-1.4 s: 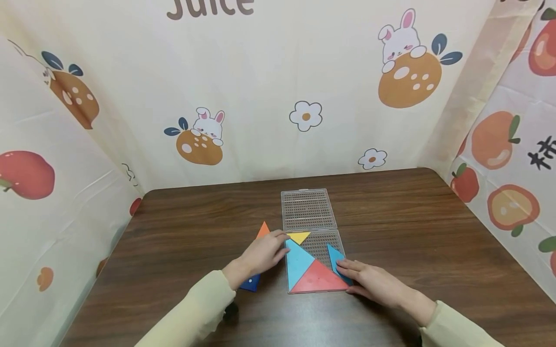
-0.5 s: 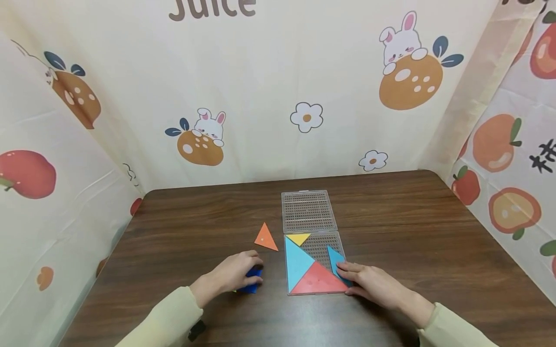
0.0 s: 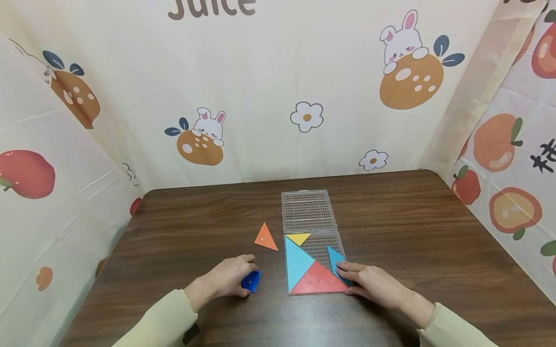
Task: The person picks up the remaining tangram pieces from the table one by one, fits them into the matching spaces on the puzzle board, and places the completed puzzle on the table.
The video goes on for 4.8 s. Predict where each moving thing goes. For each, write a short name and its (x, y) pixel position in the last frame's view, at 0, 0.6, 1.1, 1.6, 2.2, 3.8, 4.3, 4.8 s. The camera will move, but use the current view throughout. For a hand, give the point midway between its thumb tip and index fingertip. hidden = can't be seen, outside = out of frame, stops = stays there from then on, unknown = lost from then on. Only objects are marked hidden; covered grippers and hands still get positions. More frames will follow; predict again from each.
dark blue square tangram piece: (250, 281) (250, 282) (252, 278) (254, 268) (255, 259) (297, 240) (306, 238) (310, 240)
left hand: (254, 286) (252, 286) (251, 284) (248, 279) (253, 262) (292, 231) (302, 229) (305, 232)

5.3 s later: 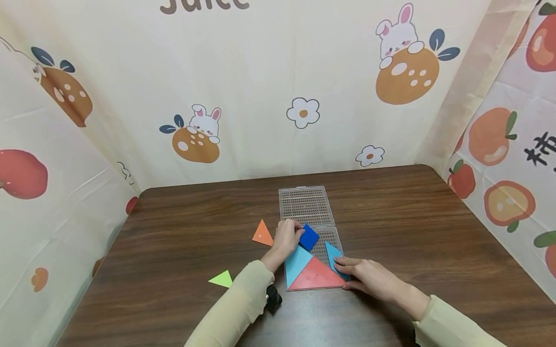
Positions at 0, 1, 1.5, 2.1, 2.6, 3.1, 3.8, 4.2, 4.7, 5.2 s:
left hand: (304, 230) (306, 235) (307, 236) (315, 250) (316, 254) (316, 254) (292, 255) (262, 260) (240, 273) (230, 284)

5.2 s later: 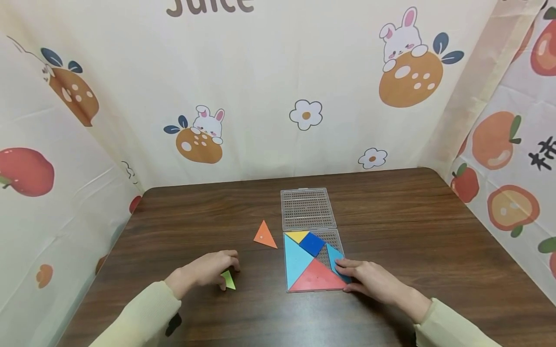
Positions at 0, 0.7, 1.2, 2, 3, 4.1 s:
lime green triangle tangram piece: (228, 280) (229, 276) (226, 277) (230, 271) (279, 254) (314, 248)
left hand: (231, 284) (232, 281) (230, 280) (235, 269) (282, 249) (315, 244)

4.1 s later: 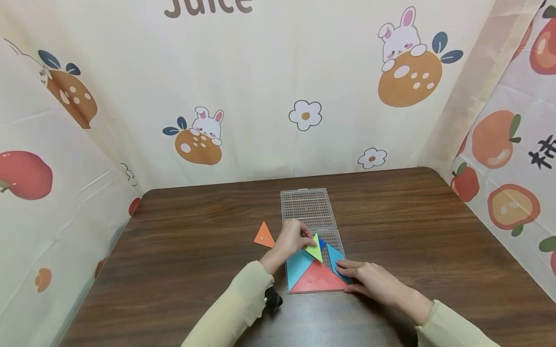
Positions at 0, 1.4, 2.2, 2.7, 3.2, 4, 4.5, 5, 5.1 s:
lime green triangle tangram piece: (314, 249) (324, 256) stops
left hand: (315, 245) (325, 253) (323, 254) (324, 249) (324, 256) (312, 260) (280, 250) (264, 242) (264, 242)

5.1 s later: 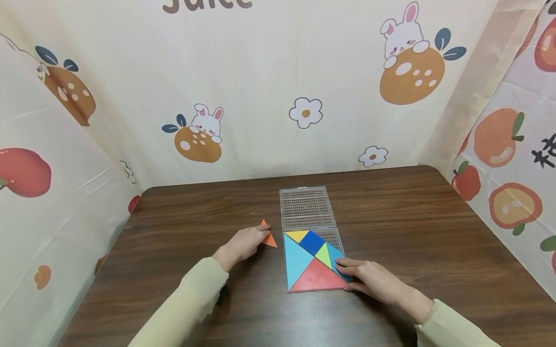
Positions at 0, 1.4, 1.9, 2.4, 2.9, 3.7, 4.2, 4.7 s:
orange triangle tangram piece: (268, 235) (271, 237) (269, 237) (270, 235) (269, 235) (268, 234) (270, 232) (286, 232)
left hand: (264, 241) (264, 241) (263, 238) (265, 233) (267, 230) (267, 229) (268, 225) (285, 223)

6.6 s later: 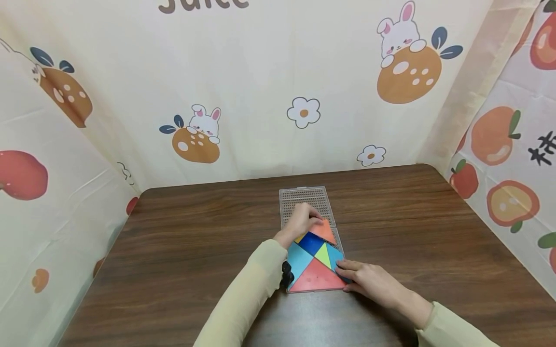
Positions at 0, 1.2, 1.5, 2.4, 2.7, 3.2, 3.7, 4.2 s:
orange triangle tangram piece: (324, 230) (329, 239) stops
left hand: (325, 221) (331, 230) (331, 232) (324, 249) (326, 257) (333, 261) (335, 257) (334, 257)

